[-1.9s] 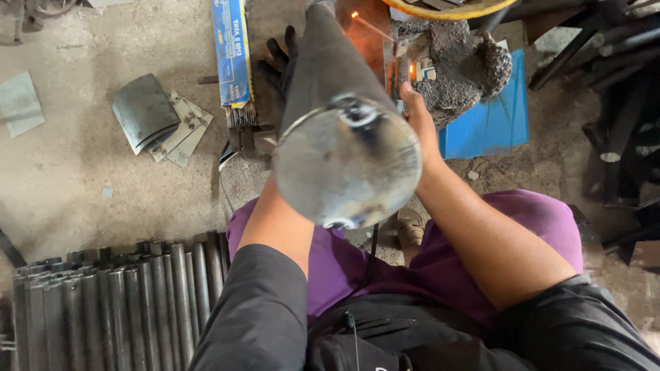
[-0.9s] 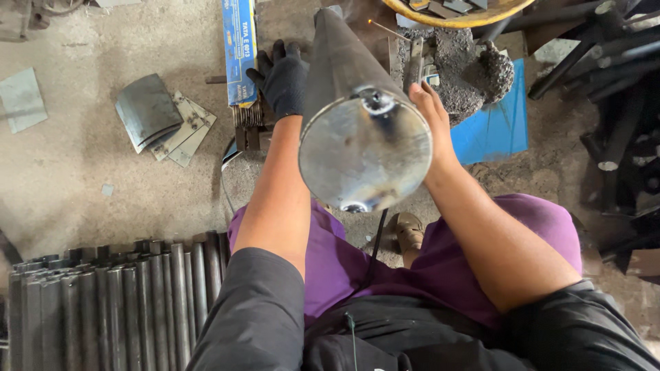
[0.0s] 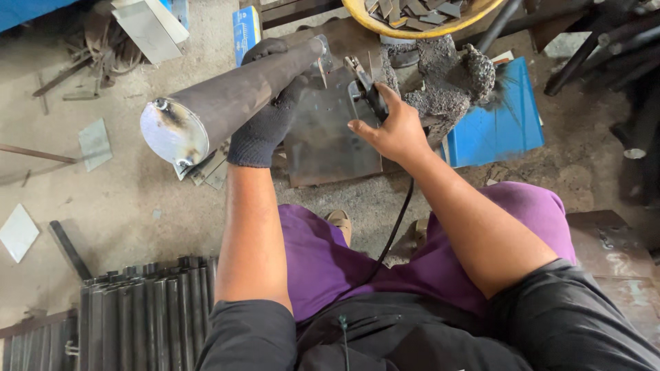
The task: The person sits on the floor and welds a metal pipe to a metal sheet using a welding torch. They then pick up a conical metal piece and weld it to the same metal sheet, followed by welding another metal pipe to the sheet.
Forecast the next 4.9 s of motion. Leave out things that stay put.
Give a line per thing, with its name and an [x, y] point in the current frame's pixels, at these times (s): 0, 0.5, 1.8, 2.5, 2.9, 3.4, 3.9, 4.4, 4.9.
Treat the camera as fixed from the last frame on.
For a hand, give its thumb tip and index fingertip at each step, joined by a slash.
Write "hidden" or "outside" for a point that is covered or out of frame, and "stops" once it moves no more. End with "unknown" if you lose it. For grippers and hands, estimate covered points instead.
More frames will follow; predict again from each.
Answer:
welding electrode holder: [368, 90] [366, 95] [364, 95] [368, 97] [365, 98] [365, 99] [362, 99] stops
capped metal pipe: [245, 91] [244, 91] [241, 89] [239, 88] [235, 91] [232, 90] stops
left hand: [308, 77]/[284, 50] [307, 81]/[293, 60] [305, 83]/[284, 55] [302, 81]/[290, 67] [303, 82]/[291, 75] [301, 80]/[286, 60] [303, 81]/[293, 79] [301, 79]/[291, 64] [301, 81]/[290, 69]
right hand: [353, 127]/[381, 84] [351, 132]/[378, 88] [350, 133]/[376, 93] [355, 122]/[374, 98] [353, 126]/[376, 98] [354, 129]/[375, 97] [350, 131]/[371, 96] [346, 136]/[364, 98] [345, 139]/[360, 100]

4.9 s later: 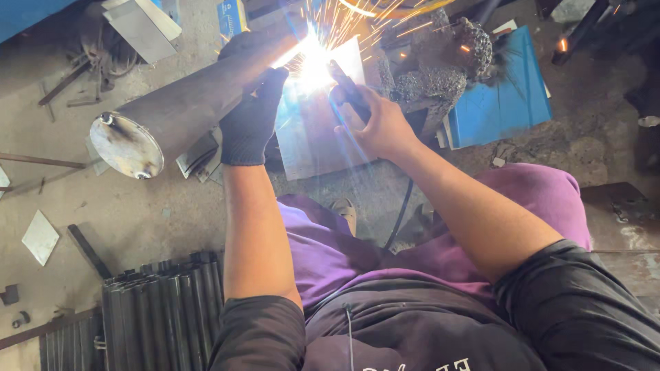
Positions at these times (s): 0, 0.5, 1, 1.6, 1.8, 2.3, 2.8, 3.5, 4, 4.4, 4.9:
welding electrode holder: [350, 91] [349, 90] [353, 92] [355, 86] [355, 86] [352, 85] [370, 66] [341, 91] [328, 99] [326, 96] [345, 90]
capped metal pipe: [209, 91] [207, 93] [207, 92] [208, 91] [208, 92] [205, 94] [234, 85] outside outside outside outside
rectangular metal sheet: [322, 117] [322, 117] [322, 117] [322, 117] [322, 117] [322, 117] [322, 117] [329, 105] [341, 101] stops
left hand: [283, 74]/[271, 63] [282, 75]/[267, 60] [282, 76]/[267, 66] [286, 70]/[261, 45] [285, 69]/[266, 47] [282, 72]/[266, 53] [289, 75]/[270, 58] [307, 142]/[311, 154] [333, 134]/[333, 154] [333, 135]/[328, 158] [342, 140]/[331, 158]
right hand: [337, 130]/[351, 87] [340, 112]/[354, 84] [339, 120]/[350, 89] [343, 120]/[362, 83] [343, 121]/[359, 86] [345, 118]/[362, 82] [366, 80]/[368, 69] [359, 111]/[347, 82] [356, 116]/[337, 100] [349, 113]/[335, 96] [358, 110]/[359, 87]

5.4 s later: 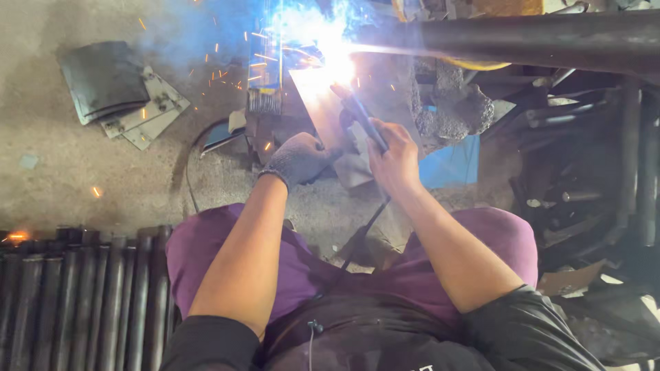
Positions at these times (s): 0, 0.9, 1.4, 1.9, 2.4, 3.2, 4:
welding electrode holder: [359, 113] [360, 116] [363, 117] [362, 115] [361, 112] [352, 111] [359, 93]
left hand: [341, 152]/[315, 172] [334, 160]/[317, 173] [154, 97]/[142, 75] [165, 111]/[127, 78] [217, 102]/[176, 67] [255, 106]/[217, 69] [277, 114]/[236, 75]
right hand: [372, 140]/[373, 120] [373, 141]/[373, 121] [372, 139]/[373, 119] [364, 143]/[364, 131] [370, 137]/[372, 122] [372, 137]/[367, 122] [377, 118]/[372, 105]

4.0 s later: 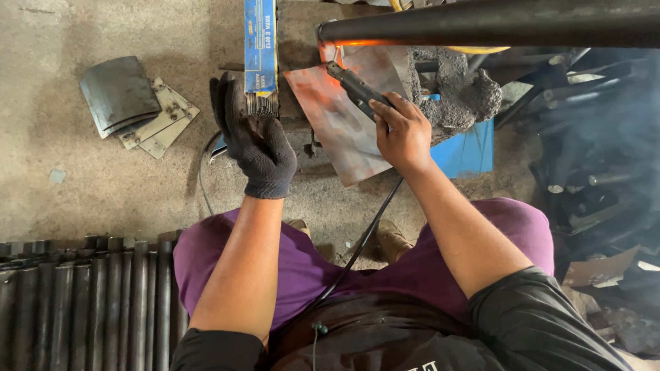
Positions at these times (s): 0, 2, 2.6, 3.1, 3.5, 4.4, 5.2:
welding electrode holder: [359, 91] [593, 38] [376, 120] [368, 105] stops
capped metal pipe: [485, 24] outside [163, 110] [158, 107] [168, 107] [170, 106] [172, 103]
rectangular metal sheet: [349, 113] [411, 14] [304, 11] [338, 41] [350, 55] stops
left hand: [274, 120]/[231, 84] outside [128, 82]/[111, 79] [130, 89]/[110, 78] [130, 92]/[111, 84] stops
right hand: [379, 115]/[373, 103] [584, 76]/[592, 37] [363, 161]/[389, 111] [356, 144]/[385, 101] [357, 143]/[383, 101] [353, 142]/[379, 101] [353, 140]/[373, 99]

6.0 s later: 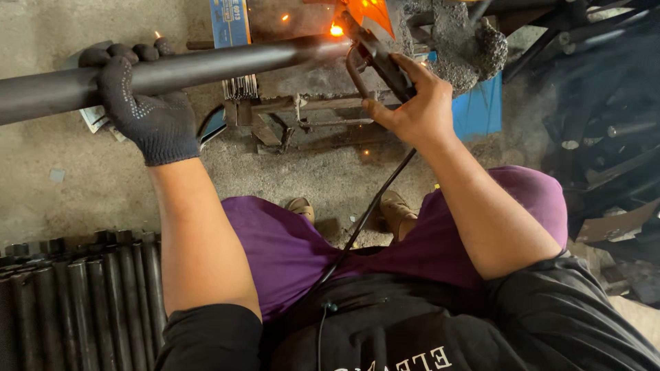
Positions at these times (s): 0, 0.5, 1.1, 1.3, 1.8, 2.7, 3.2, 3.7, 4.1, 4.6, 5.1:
welding electrode holder: [382, 60] [383, 62] [387, 53] [388, 58] [395, 56] [426, 24] outside outside outside outside outside
capped metal pipe: [165, 72] [169, 76] [162, 81] [157, 81] [143, 87] [423, 153] [433, 140] [444, 140] [435, 134] [434, 136] [432, 142]
rectangular metal sheet: [366, 12] [367, 15] [369, 14] [368, 15] [380, 22] outside outside outside outside outside outside
left hand: [126, 62]/[106, 59] [128, 66]/[107, 58] [126, 68]/[107, 65] [122, 68]/[98, 61] [141, 61]/[113, 50] [428, 162]/[427, 153] [440, 156]/[436, 153] [442, 139]/[436, 145] [444, 148]/[440, 151] [444, 153]/[437, 151] [439, 151]/[437, 152]
right hand: [369, 104]/[398, 55] [368, 104]/[389, 56] [376, 102]/[408, 52] [376, 107]/[406, 57] [387, 95]/[415, 55] [426, 69]/[447, 7] [424, 45]/outside [427, 38]/outside [423, 39]/outside [425, 38]/outside [421, 45]/outside

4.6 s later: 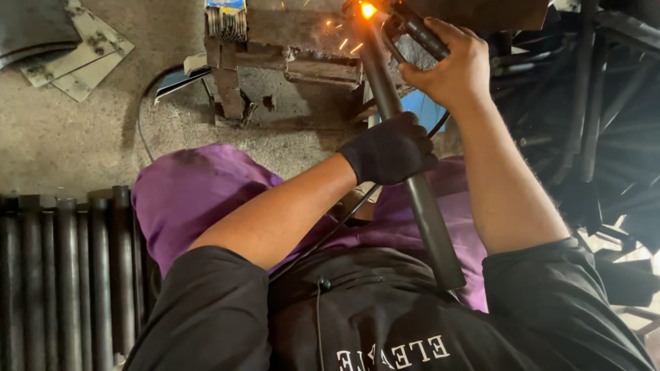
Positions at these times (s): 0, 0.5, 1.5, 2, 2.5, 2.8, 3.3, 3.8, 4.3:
welding electrode holder: [418, 31] [413, 38] [433, 44] [454, 94] [441, 86] [447, 87] [426, 88] [408, 86] [404, 83]
capped metal pipe: [406, 155] [404, 160] [398, 159] [410, 124] outside outside outside stops
rectangular metal sheet: [480, 13] [475, 21] outside outside [282, 30] stops
left hand: [420, 169]/[414, 167] [415, 168]/[413, 168] [413, 174]/[407, 169] [391, 86]/[392, 75] outside outside outside [162, 49]/[150, 56] [175, 48]/[163, 50]
right hand: [406, 68]/[428, 20] [400, 74]/[423, 29] [423, 71]/[439, 33] [490, 109]/[443, 93] [458, 107]/[431, 91] [448, 109]/[435, 92] [410, 105]/[433, 93] [389, 107]/[410, 93] [385, 105]/[408, 91]

